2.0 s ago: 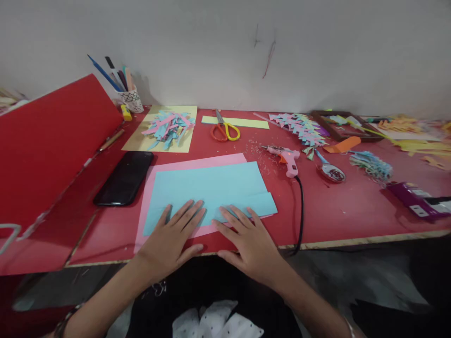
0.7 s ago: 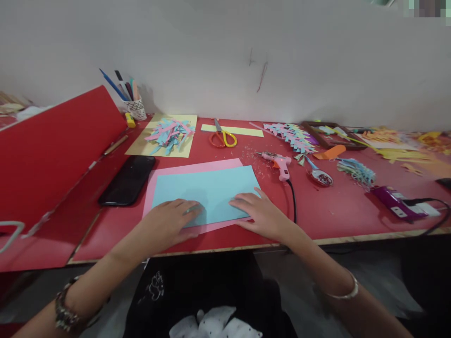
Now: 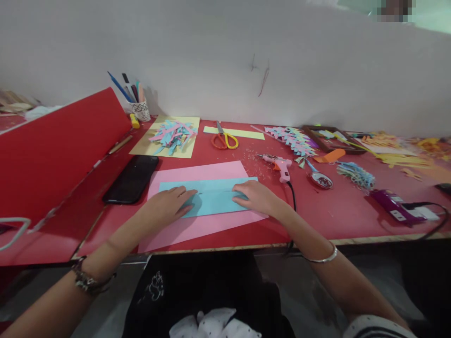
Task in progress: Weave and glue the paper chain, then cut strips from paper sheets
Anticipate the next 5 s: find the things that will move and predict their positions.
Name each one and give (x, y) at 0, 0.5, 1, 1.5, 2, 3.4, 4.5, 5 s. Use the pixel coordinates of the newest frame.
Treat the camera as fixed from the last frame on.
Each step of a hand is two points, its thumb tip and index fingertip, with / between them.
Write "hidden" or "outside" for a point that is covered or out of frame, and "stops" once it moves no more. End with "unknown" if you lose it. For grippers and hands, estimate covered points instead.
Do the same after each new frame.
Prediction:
light blue paper sheet: (210, 197) (212, 195) (210, 197) (206, 192) (194, 206) (211, 194) (205, 200) (188, 197)
left hand: (190, 205)/(195, 195) (196, 222)/(201, 198) (196, 220)/(201, 198) (197, 192)/(192, 199) (167, 179)/(166, 184) (181, 194)/(184, 187) (190, 198)/(183, 210) (157, 197)/(146, 209)
right hand: (234, 198)/(233, 196) (198, 229)/(202, 200) (251, 212)/(257, 193) (209, 191)/(207, 195) (255, 182)/(254, 191) (226, 205)/(225, 208) (202, 198)/(203, 204) (248, 186)/(249, 191)

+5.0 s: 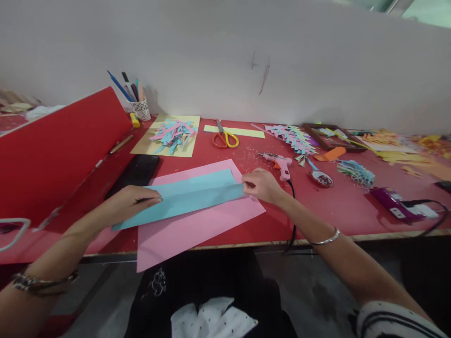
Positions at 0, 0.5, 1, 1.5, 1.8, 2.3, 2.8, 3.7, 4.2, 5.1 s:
light blue paper sheet: (189, 196) (191, 195) (200, 199) (198, 197) (202, 192) (204, 198) (201, 201) (197, 204) (192, 207) (202, 202)
right hand: (248, 185)/(250, 190) (214, 198)/(219, 203) (218, 192)/(225, 200) (236, 189)/(239, 198) (232, 189)/(233, 196) (216, 194)/(218, 200) (262, 181)/(259, 186) unknown

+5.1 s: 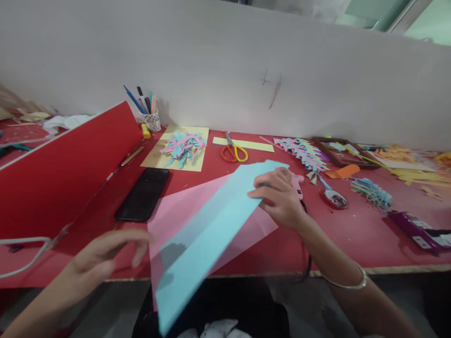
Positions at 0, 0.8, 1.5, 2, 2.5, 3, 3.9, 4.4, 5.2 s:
light blue paper sheet: (215, 228) (198, 198) (195, 195) (207, 207) (205, 204) stops
left hand: (135, 249)/(157, 234) (184, 178)/(195, 165) (195, 217)/(201, 216) (195, 249)/(205, 242) (188, 234)/(185, 239) (185, 230)/(178, 239) (168, 236)/(173, 235) (212, 267)/(215, 237) (230, 256)/(230, 229)
right hand: (252, 193)/(249, 202) (220, 225)/(220, 216) (225, 208)/(221, 210) (227, 243)/(224, 238) (218, 228)/(224, 230) (213, 227)/(219, 229) (213, 225)/(219, 229) (225, 224)/(232, 226) (234, 220)/(241, 224)

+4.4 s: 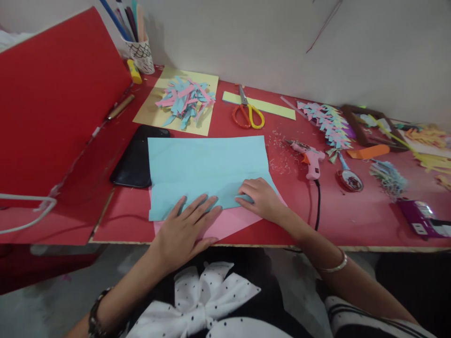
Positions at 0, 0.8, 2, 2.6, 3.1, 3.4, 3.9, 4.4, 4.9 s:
left hand: (218, 238)/(221, 209) (237, 229)/(237, 203) (212, 213)/(221, 213) (206, 205)/(197, 209) (201, 202)/(192, 210) (192, 202)/(183, 210) (164, 214)/(162, 212) (225, 242)/(225, 207) (205, 253)/(202, 213)
right hand: (233, 198)/(239, 199) (243, 195)/(249, 198) (262, 203)/(256, 207) (231, 200)/(237, 203) (233, 196)/(239, 204) (232, 196)/(238, 202) (232, 197)/(237, 202) (231, 197)/(237, 201) (237, 201)/(244, 200)

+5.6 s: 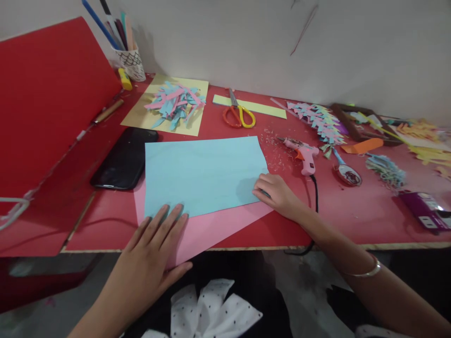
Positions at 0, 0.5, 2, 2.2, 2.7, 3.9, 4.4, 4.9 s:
light blue paper sheet: (206, 177) (203, 180) (208, 177) (206, 177) (207, 179) (204, 199) (216, 189) (231, 203)
left hand: (191, 261)/(189, 215) (234, 242)/(239, 205) (181, 261)/(194, 217) (180, 258)/(193, 216) (166, 238)/(177, 210) unknown
right hand: (251, 189)/(258, 197) (252, 190)/(257, 196) (232, 239)/(228, 203) (263, 222)/(259, 193) (266, 213)/(263, 190) (277, 186)/(276, 197) (239, 198)/(238, 199) (258, 185)/(261, 197)

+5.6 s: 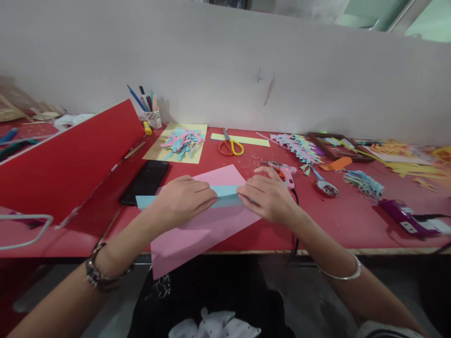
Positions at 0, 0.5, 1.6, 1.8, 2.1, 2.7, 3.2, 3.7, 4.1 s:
light blue paper sheet: (220, 196) (202, 205) (219, 186) (216, 191) (218, 201) (206, 211) (216, 212) (213, 190) (213, 191)
left hand: (220, 199)/(212, 202) (195, 191)/(187, 200) (143, 163)/(148, 171) (205, 196)/(205, 195) (210, 201)/(206, 211) (194, 204)/(196, 211) (202, 194)/(196, 205) (146, 172)/(152, 183) (205, 211)/(210, 208)
right hand: (237, 194)/(237, 199) (260, 187)/(258, 197) (254, 183)/(253, 190) (233, 193)/(232, 198) (226, 199)/(229, 208) (263, 194)/(259, 197) (229, 201)/(236, 209) (255, 189)/(251, 195) (232, 209)/(234, 211)

